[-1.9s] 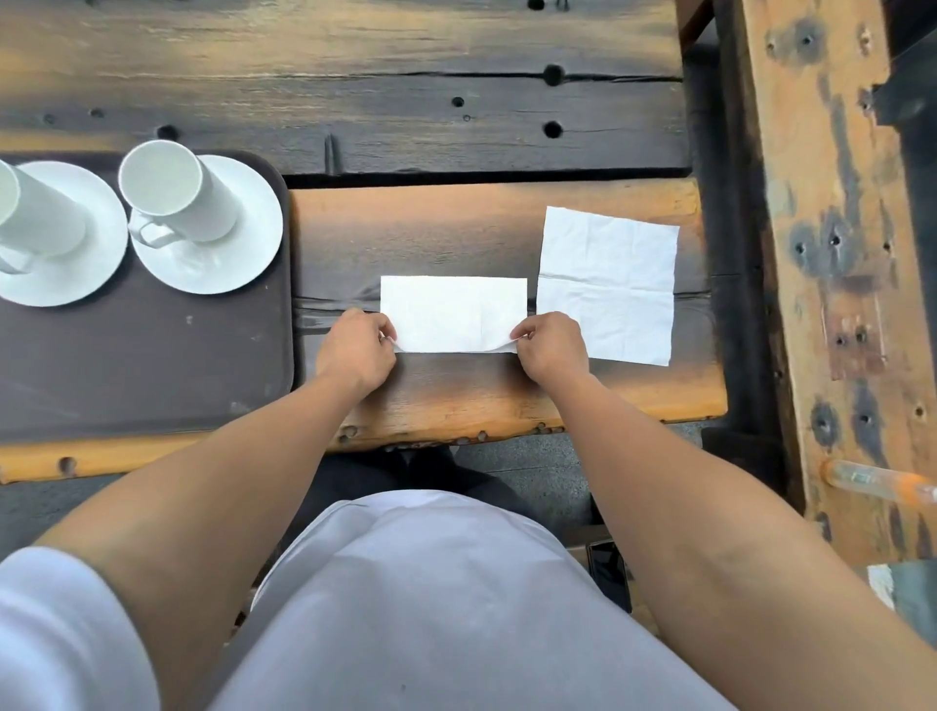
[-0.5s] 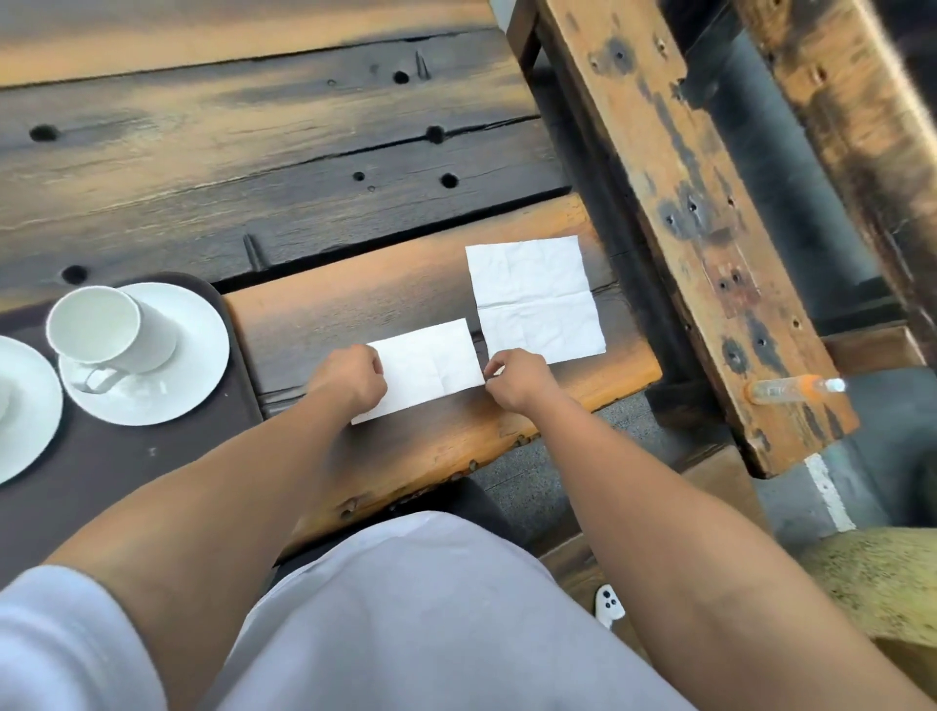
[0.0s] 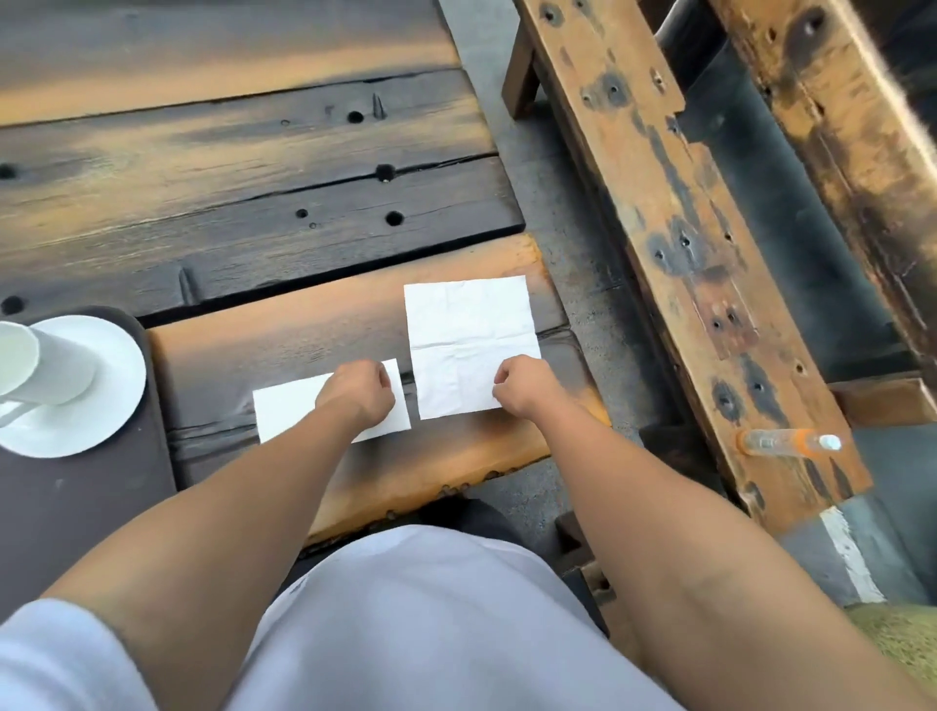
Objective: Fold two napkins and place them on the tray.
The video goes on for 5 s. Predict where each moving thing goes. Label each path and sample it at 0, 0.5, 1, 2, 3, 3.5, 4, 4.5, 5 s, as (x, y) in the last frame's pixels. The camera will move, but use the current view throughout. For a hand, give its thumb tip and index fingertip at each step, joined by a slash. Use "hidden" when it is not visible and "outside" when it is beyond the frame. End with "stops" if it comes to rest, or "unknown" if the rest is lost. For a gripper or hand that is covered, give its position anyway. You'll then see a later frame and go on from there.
white paper napkin: (471, 344) (471, 344) (473, 348) (472, 343) (477, 358) (480, 369) (484, 377) (479, 388) (482, 395)
left hand: (372, 387)/(384, 390) (403, 328)/(416, 328) (405, 297)/(408, 286) (405, 291)/(407, 283) (406, 311)/(410, 312) (417, 341)/(425, 335) (426, 360)/(428, 344) (415, 390)/(416, 380) (422, 380)/(423, 379)
right hand: (506, 389)/(496, 392) (533, 317)/(524, 317) (525, 288)/(518, 270) (525, 279)/(511, 280) (552, 314)/(540, 315) (548, 346)/(535, 353) (555, 366)/(538, 372) (545, 404)/(533, 410) (544, 426)/(517, 417)

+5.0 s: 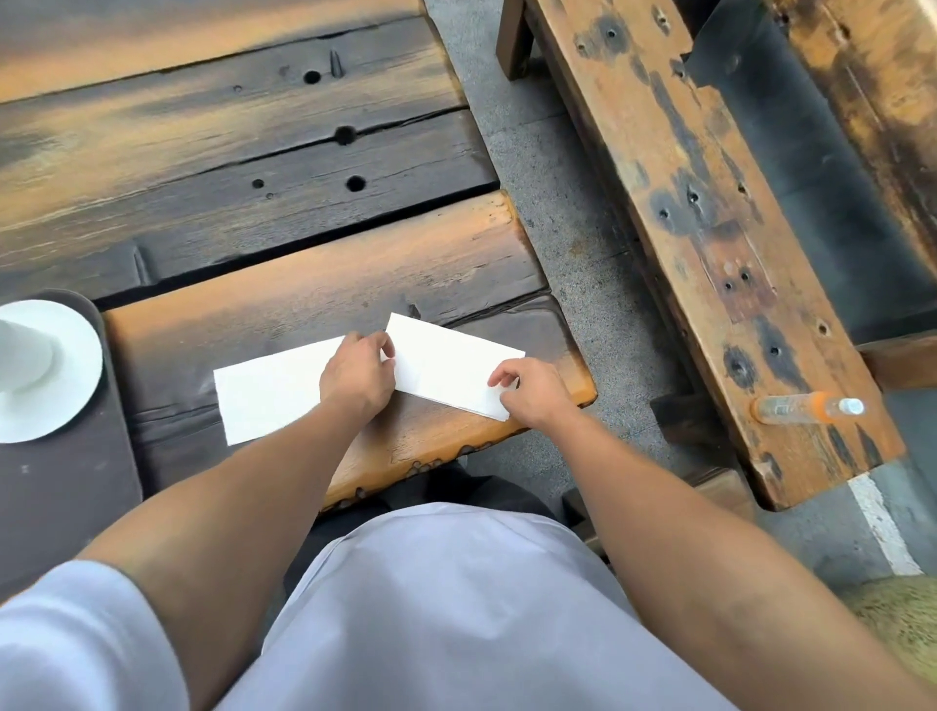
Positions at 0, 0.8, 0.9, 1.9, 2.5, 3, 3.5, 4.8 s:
white paper napkin: (451, 367) (457, 365) (454, 364) (307, 398) (293, 385) (294, 384) (296, 383) (307, 374)
left hand: (386, 353)/(388, 352) (404, 328)/(404, 322) (397, 327)/(403, 322) (226, 386)/(231, 395) (214, 378)/(215, 385) (195, 376)/(197, 393) (231, 397)/(215, 406) (244, 392)/(224, 403)
right hand: (517, 397)/(488, 388) (510, 350)/(509, 347) (509, 346)/(510, 345) (369, 354)/(368, 353) (353, 341)/(352, 344) (371, 321)/(378, 335) (356, 352)/(364, 362) (368, 374)/(354, 367)

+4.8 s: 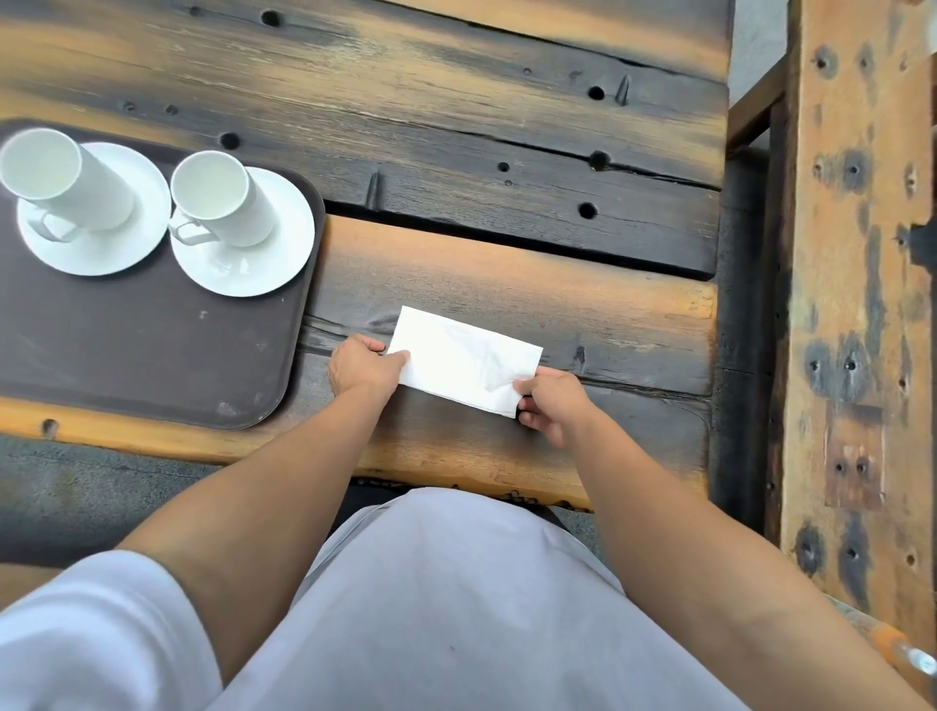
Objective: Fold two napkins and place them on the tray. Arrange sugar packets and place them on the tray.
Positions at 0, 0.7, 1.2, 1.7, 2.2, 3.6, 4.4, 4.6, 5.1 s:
white paper napkin: (463, 361) (485, 390) (534, 404) (410, 389) (160, 390) (90, 365) outside stops
left hand: (405, 348)/(380, 346) (444, 372)/(430, 382) (494, 382)/(501, 397) (358, 379)/(368, 380) (104, 378)/(124, 368) (33, 350)/(46, 336) outside outside outside
right hand: (516, 391)/(506, 377) (518, 399)/(498, 380) (584, 420)/(559, 394) (471, 395)/(464, 382) (249, 406)/(262, 392) (225, 363)/(220, 372) outside outside outside

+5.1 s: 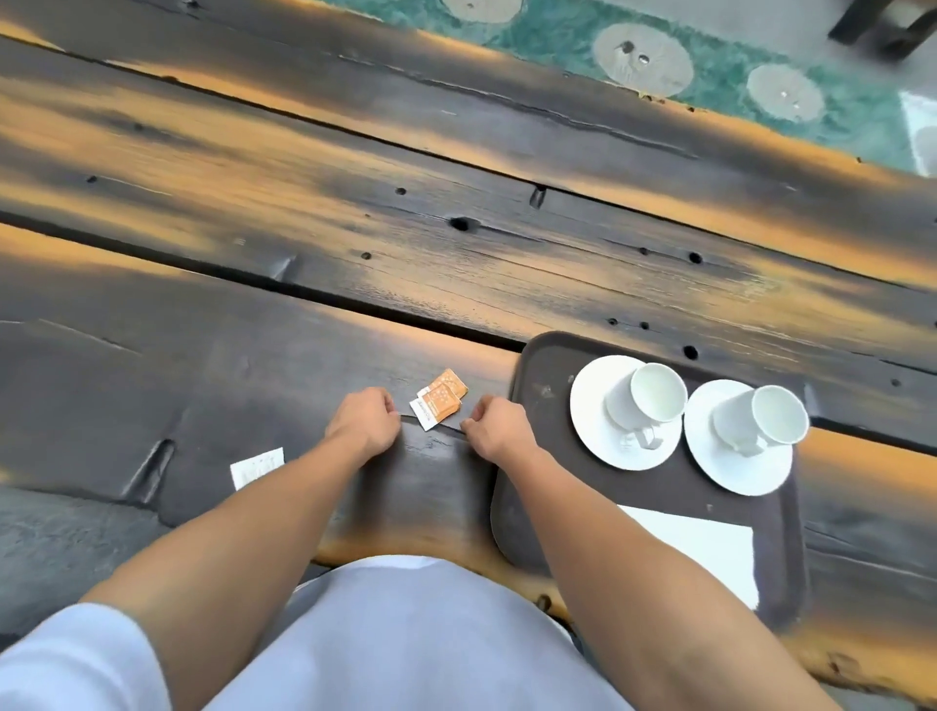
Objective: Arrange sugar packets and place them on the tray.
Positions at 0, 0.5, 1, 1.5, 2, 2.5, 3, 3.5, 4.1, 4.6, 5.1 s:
orange and white sugar packet: (435, 406) (435, 403) (440, 400) (399, 440) (374, 479) (388, 482) (386, 484) (384, 479) (372, 483) (369, 479) (398, 497)
orange and white sugar packet: (451, 384) (451, 384) (451, 384) (451, 384) (451, 384) (451, 384) (451, 384) (443, 389) (443, 395) (417, 416) (392, 470)
left hand: (389, 408)/(393, 415) (374, 402)/(379, 409) (361, 385)/(369, 394) (357, 419)/(363, 423) (369, 449)/(397, 462) (381, 436)/(413, 475) (371, 432)/(411, 464) (358, 437)/(406, 457) (347, 440)/(398, 458) (345, 434)/(395, 456) (365, 434)/(418, 453)
right hand: (469, 418)/(476, 420) (443, 399)/(469, 395) (448, 403)/(464, 400) (414, 422)/(414, 425) (386, 460)/(385, 465) (397, 461)/(396, 459) (437, 427)/(439, 427) (445, 404)/(458, 380) (445, 407)/(450, 386) (418, 411)/(423, 415) (400, 453)/(400, 460)

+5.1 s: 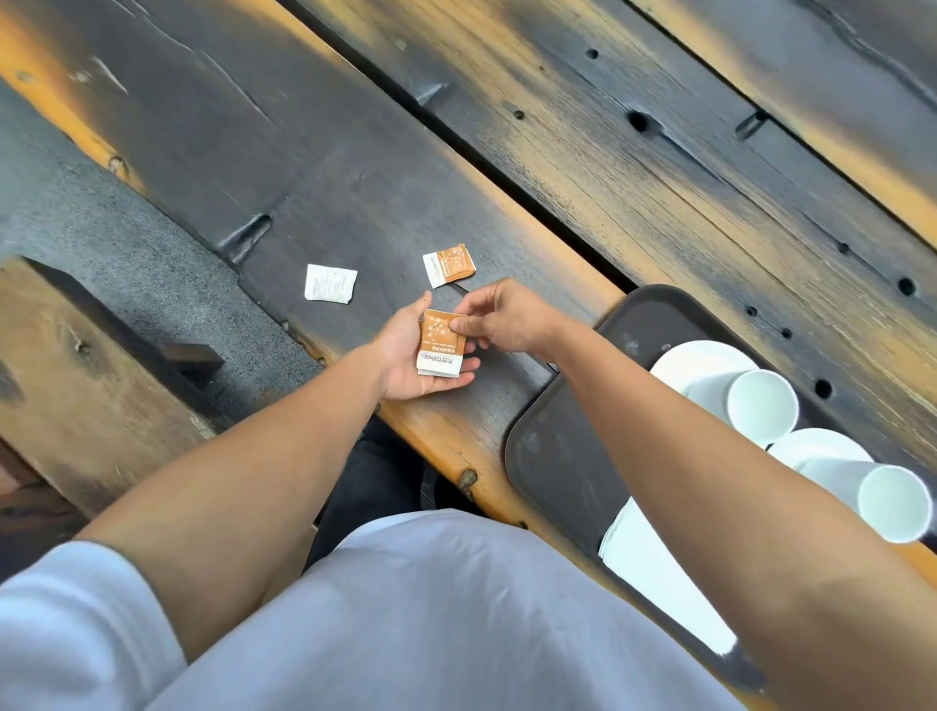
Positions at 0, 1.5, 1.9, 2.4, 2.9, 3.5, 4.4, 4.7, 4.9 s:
orange and white sugar packet: (442, 340) (425, 354) (405, 335) (387, 311) (389, 315) (394, 318) (393, 322) (388, 336) hidden
orange and white sugar packet: (449, 265) (449, 265) (449, 265) (449, 262) (452, 270) (459, 277) (410, 274) (402, 316) (396, 325)
left hand: (433, 294)/(473, 337) (423, 297)/(452, 347) (405, 283)/(436, 328) (388, 264)/(415, 304) (390, 266)/(414, 309) (395, 263)/(419, 313) stops
right hand: (456, 327)/(453, 333) (438, 335)/(451, 330) (451, 288)/(455, 288) (437, 271)/(469, 257) (444, 281)/(468, 263) (458, 281)/(471, 267) (419, 275)/(417, 274) (409, 311)/(405, 314) (402, 316)/(398, 318)

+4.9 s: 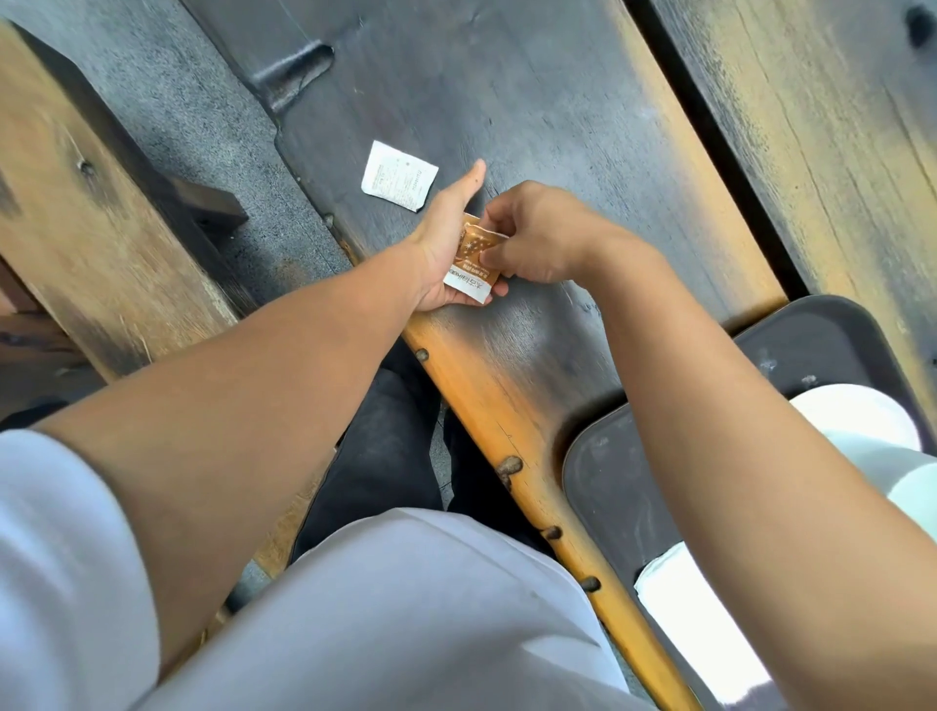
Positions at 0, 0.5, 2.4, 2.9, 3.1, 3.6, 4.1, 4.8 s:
orange and white sugar packet: (476, 262) (474, 254) hidden hidden hidden (482, 257) (474, 283) (480, 261)
orange and white sugar packet: (400, 176) (400, 176) hidden (385, 197) (396, 216) (514, 127) (491, 243) (503, 204)
right hand: (490, 255)/(482, 255) (484, 242)/(478, 216) unknown

